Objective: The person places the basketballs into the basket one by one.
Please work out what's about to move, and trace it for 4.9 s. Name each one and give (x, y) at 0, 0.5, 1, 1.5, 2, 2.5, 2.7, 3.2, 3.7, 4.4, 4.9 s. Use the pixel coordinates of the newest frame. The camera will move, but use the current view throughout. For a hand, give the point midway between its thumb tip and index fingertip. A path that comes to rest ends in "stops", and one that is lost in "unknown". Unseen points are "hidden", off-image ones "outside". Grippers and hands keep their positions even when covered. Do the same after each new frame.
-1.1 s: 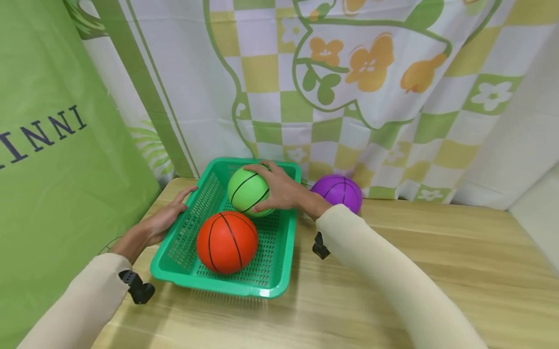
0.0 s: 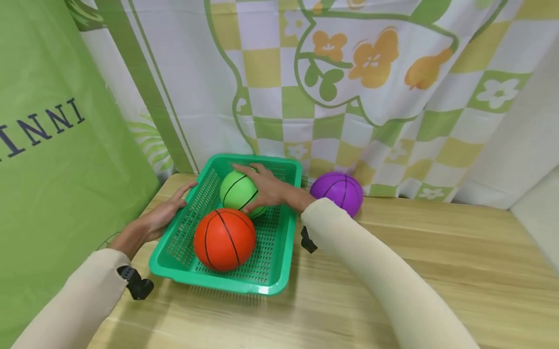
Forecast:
green basketball: (243, 194) (254, 194) stops
right hand: (243, 189) (269, 178) (304, 182) (320, 182) (331, 185) (344, 188) (351, 189) (358, 194) (357, 188) (344, 186) (343, 188)

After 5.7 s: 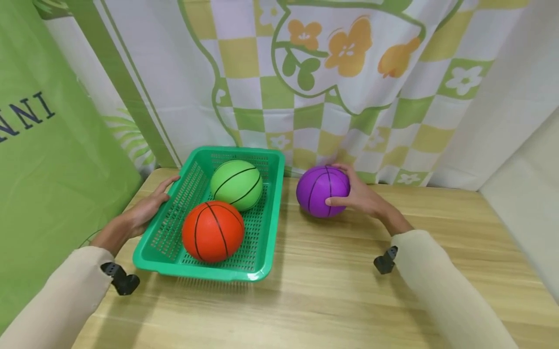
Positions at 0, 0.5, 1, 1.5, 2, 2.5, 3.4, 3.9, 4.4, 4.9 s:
purple basketball: (323, 191) (320, 188) (316, 182) (302, 180) (278, 183) (252, 191) (235, 198) (243, 202) stops
right hand: (333, 183) (330, 181) (328, 175) (313, 172) (288, 175) (261, 184) (256, 193) (256, 196) (257, 197) (262, 197)

